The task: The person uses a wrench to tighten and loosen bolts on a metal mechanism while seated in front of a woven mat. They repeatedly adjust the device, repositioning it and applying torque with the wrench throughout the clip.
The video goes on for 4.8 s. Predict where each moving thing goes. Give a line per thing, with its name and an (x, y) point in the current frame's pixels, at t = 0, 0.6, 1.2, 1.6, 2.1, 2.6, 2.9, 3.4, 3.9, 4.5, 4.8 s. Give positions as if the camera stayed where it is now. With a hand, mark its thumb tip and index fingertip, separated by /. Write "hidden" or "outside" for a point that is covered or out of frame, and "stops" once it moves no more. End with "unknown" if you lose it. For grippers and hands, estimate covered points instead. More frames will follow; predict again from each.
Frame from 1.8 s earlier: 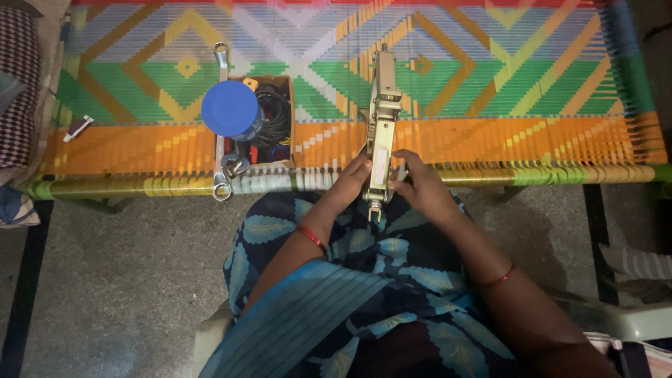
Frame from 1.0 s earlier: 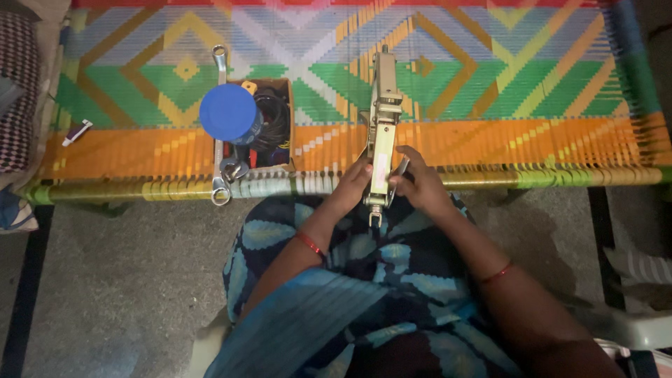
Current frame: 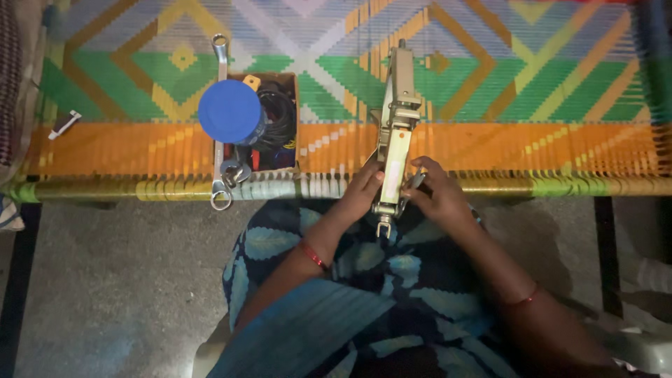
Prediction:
right hand: (407, 191)/(416, 162) (408, 186)/(413, 172) (407, 190)/(412, 164) (409, 190)/(413, 165) (414, 189)/(417, 164) (409, 190)/(414, 164) (408, 194)/(413, 167) (402, 212)/(409, 188) (409, 188)/(414, 165) (409, 189)/(412, 163) (414, 191)/(417, 166)

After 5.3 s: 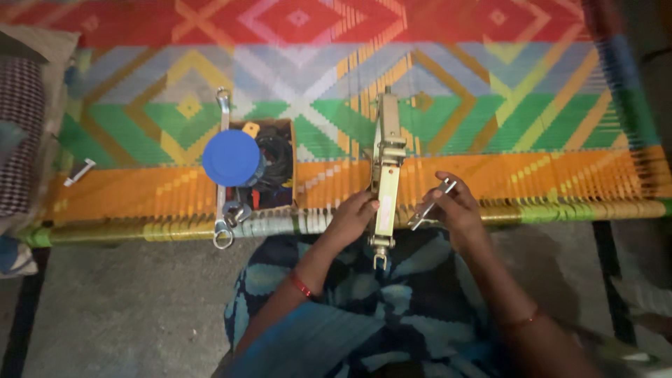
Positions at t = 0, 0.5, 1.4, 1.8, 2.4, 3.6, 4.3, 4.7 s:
metal scissor jack: (390, 163) (389, 172) (382, 172) (386, 157) (389, 190) (401, 210) (410, 206) (409, 206)
small flat silver wrench: (433, 205) (440, 203) (453, 191) (455, 190) (460, 182) (434, 201) (445, 199) (446, 200)
left hand: (376, 200)/(377, 197) (388, 164)/(392, 141) (382, 168)/(380, 143) (389, 149)/(383, 125) (397, 179)/(384, 162) (304, 201)/(303, 188) (321, 231)/(313, 197) (322, 230)/(311, 198)
right hand: (436, 193)/(438, 174) (449, 191)/(448, 174) (462, 178)/(463, 159) (467, 178)/(472, 157) (437, 189)/(448, 157) (431, 215)/(428, 186) (439, 214)/(437, 185) (440, 214)/(437, 187)

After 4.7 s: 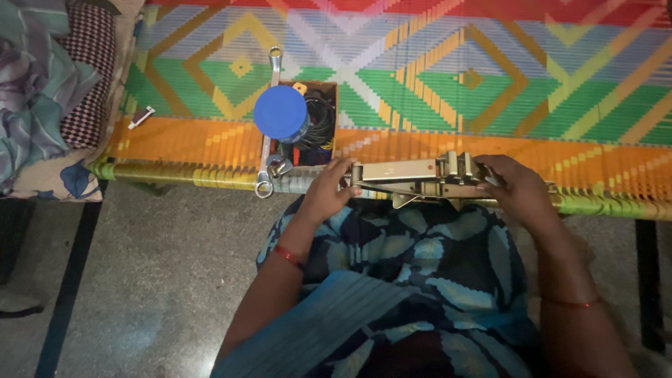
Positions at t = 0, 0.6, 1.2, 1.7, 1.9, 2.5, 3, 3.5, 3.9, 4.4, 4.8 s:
small flat silver wrench: (488, 174) (486, 179) (563, 141) (382, 134) (368, 142) (361, 149) (360, 152) (374, 156) (374, 159) (347, 156) hidden
left hand: (360, 191)/(354, 159) (333, 168)/(342, 173) (338, 168)/(342, 173) (342, 173)/(346, 175) (342, 175)/(346, 174) (342, 173)/(350, 177) (342, 172)/(349, 175) (341, 174)/(349, 177) (341, 174)/(348, 178) (340, 174)/(346, 174) (340, 173)/(345, 172)
right hand: (480, 188)/(481, 160) (474, 190)/(475, 161) (532, 142)/(534, 124) (376, 133)/(377, 123) (363, 146)/(363, 136) (358, 155)/(352, 144) (354, 159)/(351, 149) (365, 163)/(365, 155) (369, 161)/(369, 153) (345, 160)/(339, 145) (338, 163)/(328, 150)

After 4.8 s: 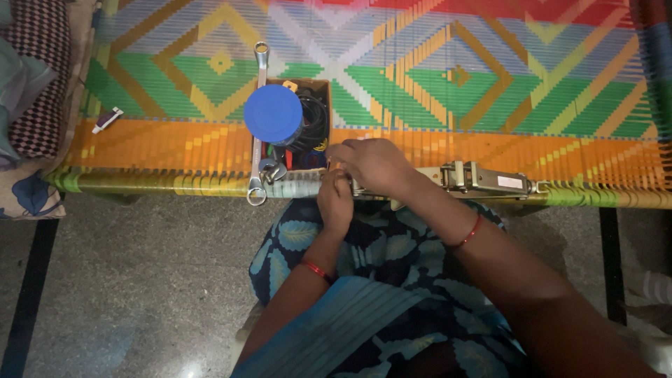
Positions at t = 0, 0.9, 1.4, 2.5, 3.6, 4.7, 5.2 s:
small flat silver wrench: hidden hidden (372, 152) hidden hidden (364, 203) (582, 171)
left hand: (339, 174)/(343, 172) (343, 174)/(341, 166) (342, 177)/(339, 158) (341, 169)/(351, 166) (337, 168)/(347, 164) (336, 170)/(343, 164) (336, 173)/(342, 167)
right hand: (344, 167)/(332, 153) (350, 176)/(347, 170) (372, 152)/(370, 129) (371, 206)/(364, 199) (370, 196)/(360, 186) (385, 220)/(379, 217) (601, 160)/(616, 148)

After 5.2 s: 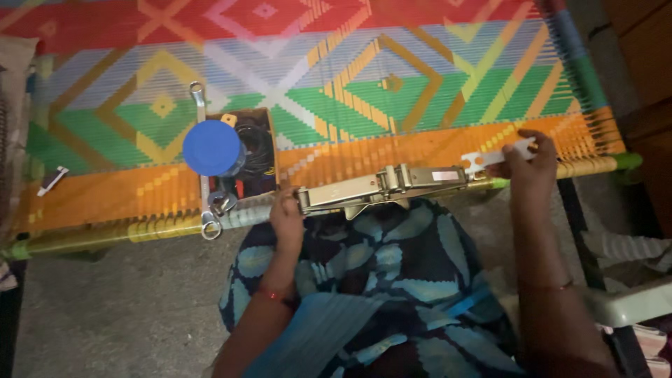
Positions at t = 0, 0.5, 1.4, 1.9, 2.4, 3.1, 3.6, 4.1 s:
metal scissor jack: (387, 186) (386, 187) (382, 196) (377, 204) (369, 205) (363, 203) stops
small flat silver wrench: (499, 156) (497, 169) (482, 178) (485, 163) (461, 164) (454, 166) (454, 169) (447, 168)
left hand: (289, 198)/(295, 191) (298, 198)/(297, 189) (382, 213)/(367, 189) (367, 223)/(356, 199) (358, 226)/(348, 202) (355, 225)/(344, 196) (356, 225)/(341, 206) (355, 224)/(340, 204)
right hand: (510, 144)/(521, 131) (509, 163)/(520, 158) (485, 167)/(495, 157) (482, 157)/(502, 133) (457, 167)/(466, 155) (445, 170)/(449, 162) (439, 171)/(444, 167) (436, 168)/(446, 169)

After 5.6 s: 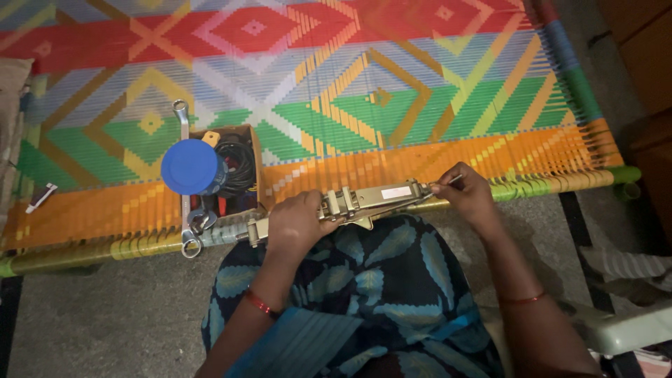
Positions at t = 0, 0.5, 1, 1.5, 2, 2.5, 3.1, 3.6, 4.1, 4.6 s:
small flat silver wrench: (445, 184) (434, 187) (435, 188) (434, 192) (452, 176) (443, 177) (436, 182) (433, 185) (438, 186) (441, 180)
left hand: (339, 222)/(316, 203) (339, 222)/(317, 201) (338, 221)/(318, 199) (338, 222)/(318, 205) (340, 229)/(317, 211) (340, 235)/(319, 216) stops
right hand: (433, 187)/(442, 184) (422, 193)/(432, 187) (420, 194)/(433, 189) (419, 195)/(431, 190) (447, 173)/(452, 172) (433, 177)/(440, 173) (424, 181)/(430, 176) (421, 182)/(429, 181) (426, 183)/(434, 183) (430, 179)/(435, 183)

